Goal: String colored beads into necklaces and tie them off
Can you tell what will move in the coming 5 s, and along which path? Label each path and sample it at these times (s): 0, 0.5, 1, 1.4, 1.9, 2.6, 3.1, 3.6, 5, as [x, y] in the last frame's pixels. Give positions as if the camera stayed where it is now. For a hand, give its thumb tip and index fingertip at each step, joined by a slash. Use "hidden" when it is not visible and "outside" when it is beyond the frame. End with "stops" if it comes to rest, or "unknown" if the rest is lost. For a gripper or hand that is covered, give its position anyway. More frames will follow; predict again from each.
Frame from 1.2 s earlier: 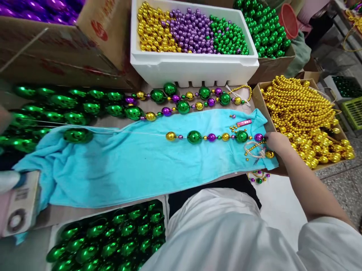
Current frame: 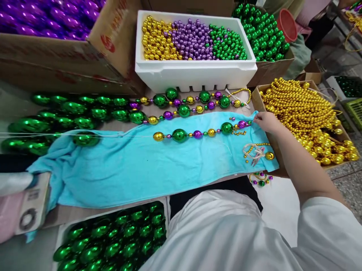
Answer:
partly strung bead necklace: [205, 133] [206, 126] [208, 128] [213, 127] stops
long threaded beading needle: hidden hidden hidden [192, 136] [212, 140] [229, 133] [231, 126] [232, 140] [245, 137]
right hand: [255, 120]/[254, 121] [253, 121]/[252, 122] [242, 121]/[241, 120] [193, 158]/[188, 155] [202, 158]/[202, 160] [227, 141]/[228, 138] [229, 145]/[230, 145] [229, 150]/[229, 151] [233, 150]/[233, 152]

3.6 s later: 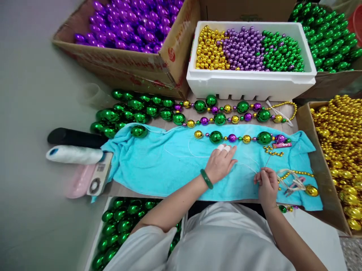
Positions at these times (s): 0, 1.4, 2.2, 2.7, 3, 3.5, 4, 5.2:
long threaded beading needle: [268, 160] [284, 158] [282, 159] [284, 158] [283, 158] [285, 157] [283, 158] [282, 157]
left hand: [236, 160]/[235, 147] [268, 159]/[277, 145] [270, 161]/[272, 143] [254, 158]/[253, 138] [253, 159]/[252, 139] [251, 160]/[248, 139] [246, 158]/[241, 138] [235, 155]/[226, 139]

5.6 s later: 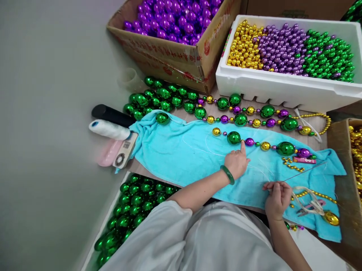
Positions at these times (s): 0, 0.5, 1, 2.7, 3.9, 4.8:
long threaded beading needle: [302, 173] [300, 172] [295, 172] hidden [300, 161] [246, 153]
small green bead: hidden hidden hidden hidden [311, 90] [228, 128]
left hand: [249, 160]/[243, 141] [248, 161]/[244, 140] [248, 161]/[243, 139] [260, 45]/[260, 44] [310, 85]/[319, 83] [225, 126]/[227, 122]

